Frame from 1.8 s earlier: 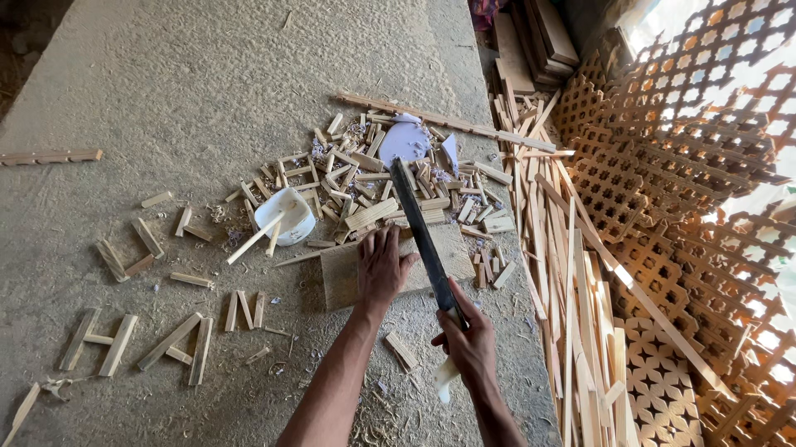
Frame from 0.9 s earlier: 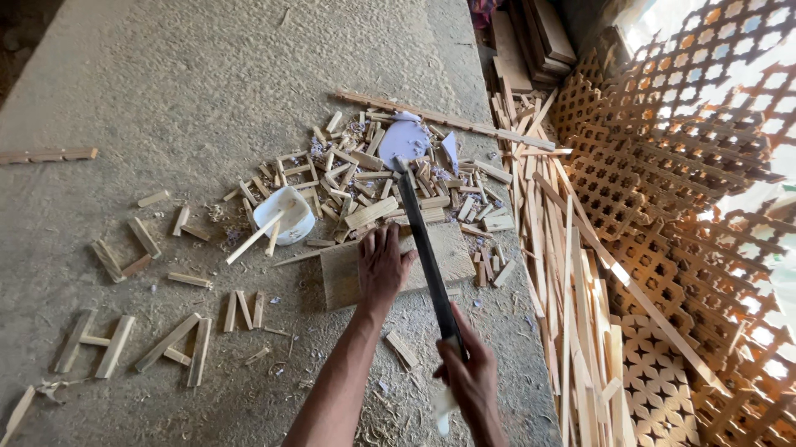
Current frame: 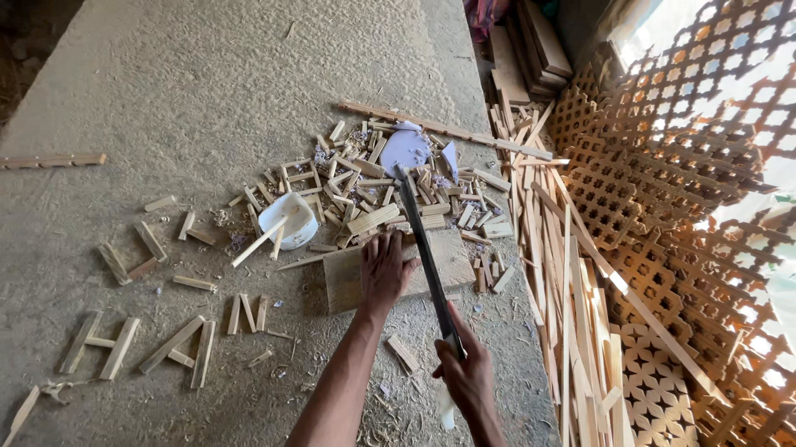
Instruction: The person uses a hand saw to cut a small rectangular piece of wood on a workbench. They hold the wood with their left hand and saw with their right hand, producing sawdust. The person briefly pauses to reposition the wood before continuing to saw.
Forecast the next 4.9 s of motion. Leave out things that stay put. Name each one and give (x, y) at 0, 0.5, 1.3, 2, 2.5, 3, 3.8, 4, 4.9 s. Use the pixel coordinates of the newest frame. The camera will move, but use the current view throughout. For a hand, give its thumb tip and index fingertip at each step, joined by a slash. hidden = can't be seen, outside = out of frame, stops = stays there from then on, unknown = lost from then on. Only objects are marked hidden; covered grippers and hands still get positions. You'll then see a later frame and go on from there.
hand saw with dark blade and white handle: (435, 288) (445, 305) (427, 277) (420, 255) (434, 294) (467, 278) (441, 269) stops
right hand: (439, 345)/(453, 305) (442, 354)/(461, 311) (444, 335)/(438, 305) (440, 314)/(426, 272) (454, 368)/(445, 326) (467, 330)/(480, 301) (452, 325)/(464, 292) (448, 322)/(462, 288) (445, 329)/(455, 296)

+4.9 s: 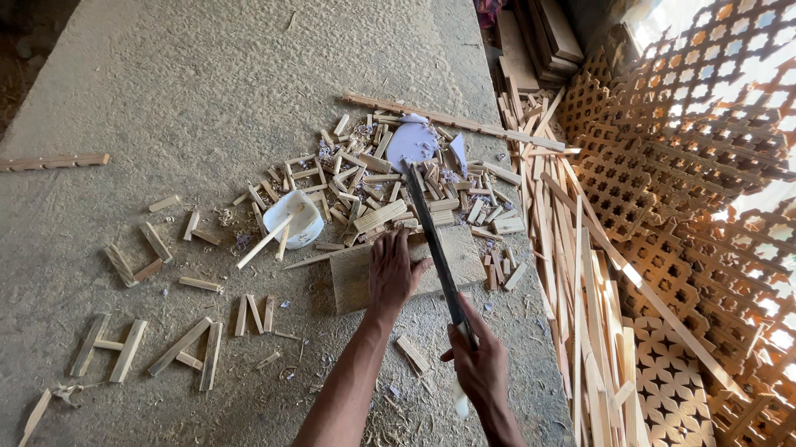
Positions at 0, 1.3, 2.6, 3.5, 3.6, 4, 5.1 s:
hand saw with dark blade and white handle: (445, 276) (438, 276) (434, 267) (431, 265) (435, 277) (442, 280) (457, 286)
left hand: (432, 260)/(404, 230) (427, 263)/(388, 230) (426, 260)/(401, 231) (423, 262)/(394, 229) stops
right hand: (453, 332)/(463, 298) (451, 329)/(448, 299) (452, 322)/(444, 288) (445, 324)/(439, 286) (448, 336)/(441, 299) unknown

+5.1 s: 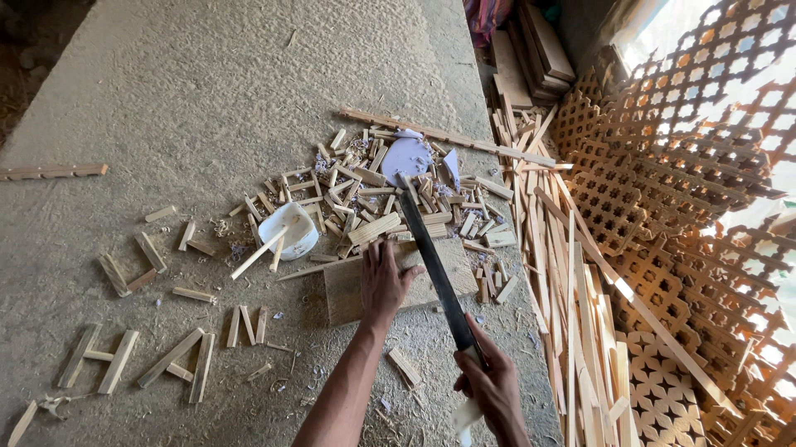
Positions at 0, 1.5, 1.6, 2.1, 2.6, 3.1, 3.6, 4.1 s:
hand saw with dark blade and white handle: (448, 298) (486, 316) (486, 318) (487, 319) (487, 319) (454, 291) (439, 280) (444, 292)
left hand: (422, 268)/(389, 239) (416, 244)/(411, 249) (413, 243)/(410, 247) (413, 236)/(409, 242) (416, 252)/(405, 235) (411, 273)/(396, 250) stops
right hand: (459, 357)/(471, 318) (492, 370)/(506, 341) (492, 370)/(507, 341) (491, 371)/(509, 341) (490, 369)/(507, 340) (463, 343)/(479, 310) (449, 330)/(462, 296) (456, 347)/(467, 312)

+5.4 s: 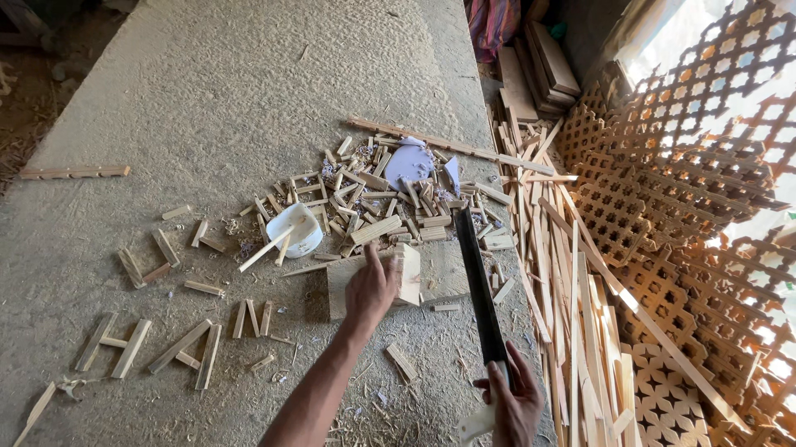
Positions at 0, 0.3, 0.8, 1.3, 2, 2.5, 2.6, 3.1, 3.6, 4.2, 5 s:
hand saw with dark blade and white handle: (485, 313) (481, 324) (478, 325) (479, 325) (481, 326) (422, 275) (419, 270) (418, 266) (416, 258) (418, 267) (422, 274)
small rectangular wood piece: (400, 273) (403, 272) (401, 255) (403, 259) (391, 261) stops
left hand: (391, 259)/(373, 243) (382, 269)/(406, 259) (400, 271)/(390, 251) (393, 268)/(415, 244) (406, 268)/(389, 251) (402, 268)/(387, 248) stops
right hand: (489, 367)/(511, 341) (486, 382)/(505, 357) (482, 381)/(497, 360) (481, 379)/(496, 360) (488, 381)/(497, 363) (431, 329)/(446, 298) (426, 323)/(439, 293) (421, 317)/(439, 285) (424, 308)/(434, 275) (423, 313)/(437, 281) (434, 320)/(443, 287)

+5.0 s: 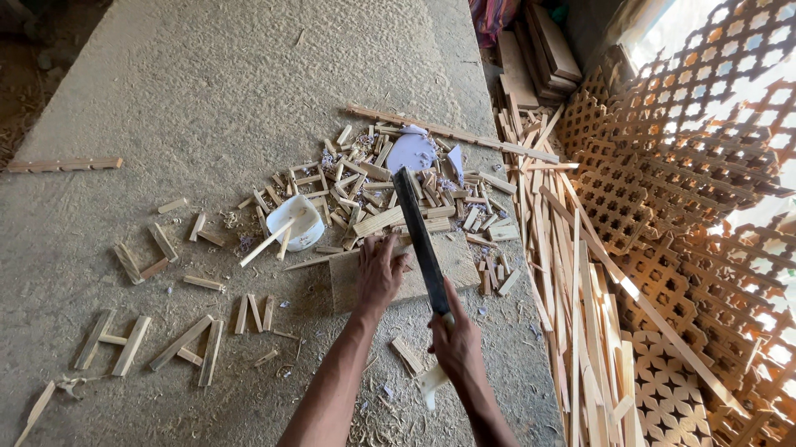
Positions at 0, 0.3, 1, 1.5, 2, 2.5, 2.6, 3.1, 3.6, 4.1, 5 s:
hand saw with dark blade and white handle: (429, 267) (423, 247) (423, 250) (422, 245) (430, 270) (424, 245) (425, 246) (434, 276) (424, 239) (435, 277) (434, 270)
right hand: (443, 314)/(451, 280) (431, 293)/(441, 260) (430, 295)/(441, 262) (430, 293)/(438, 258) (436, 323)/(449, 287) (435, 295)/(442, 261) (435, 295)/(442, 260) (443, 327)/(455, 291) (431, 283)/(441, 250) (444, 330)/(456, 292) (442, 321)/(453, 286)

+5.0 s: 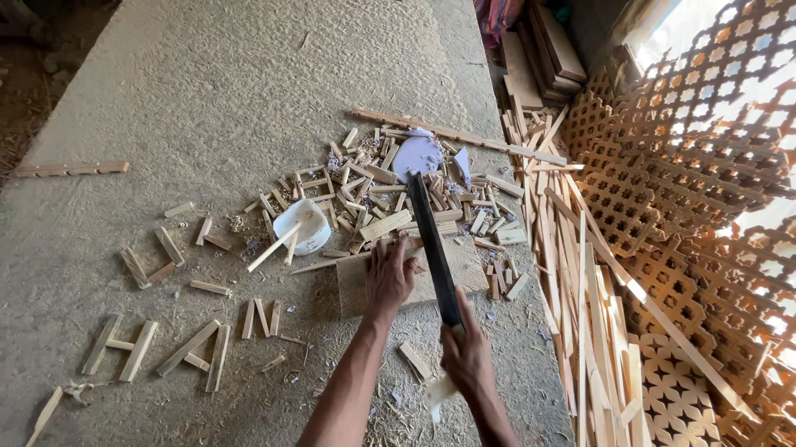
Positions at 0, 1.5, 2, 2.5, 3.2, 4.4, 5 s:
hand saw with dark blade and white handle: (442, 276) (438, 303) (431, 282) (426, 269) (442, 269) (445, 264) (446, 278)
right hand: (450, 327)/(461, 292) (455, 377)/(447, 331) (449, 342)/(441, 304) (438, 323)/(438, 289) (453, 310)/(459, 279) (459, 306)/(461, 272) (459, 323)/(468, 289)

